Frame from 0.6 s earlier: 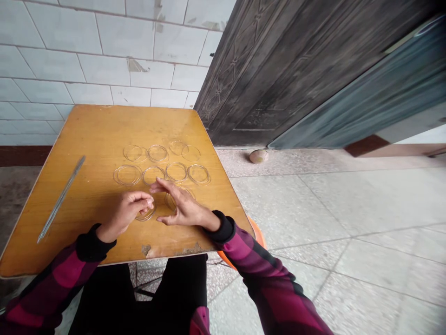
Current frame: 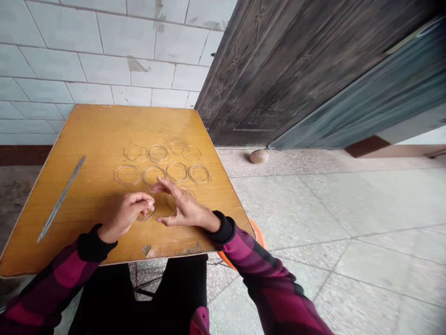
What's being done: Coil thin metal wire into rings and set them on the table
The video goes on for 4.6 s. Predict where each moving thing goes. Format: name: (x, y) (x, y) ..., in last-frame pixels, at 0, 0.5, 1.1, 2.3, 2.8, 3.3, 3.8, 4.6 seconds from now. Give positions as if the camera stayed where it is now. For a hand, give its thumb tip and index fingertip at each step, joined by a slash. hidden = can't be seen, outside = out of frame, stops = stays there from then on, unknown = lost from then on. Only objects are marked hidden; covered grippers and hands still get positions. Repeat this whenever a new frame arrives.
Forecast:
thin curved metal wire: (156, 198) (158, 199) (163, 206) (158, 202) (162, 203) (162, 203) (156, 199) (156, 197)
left hand: (154, 202)/(153, 206) (148, 193)/(147, 196) (158, 204)/(156, 208) (158, 207)/(156, 207) (151, 200)/(151, 205) (150, 198)/(150, 203) (147, 196)/(149, 198) (144, 189)/(145, 192)
right hand: (156, 223)/(158, 178) (156, 222)/(168, 169) (150, 230)/(154, 185) (151, 221)/(144, 201) (158, 230)/(156, 182) (160, 227)/(153, 184) (163, 197)/(159, 195) (169, 185)/(166, 188)

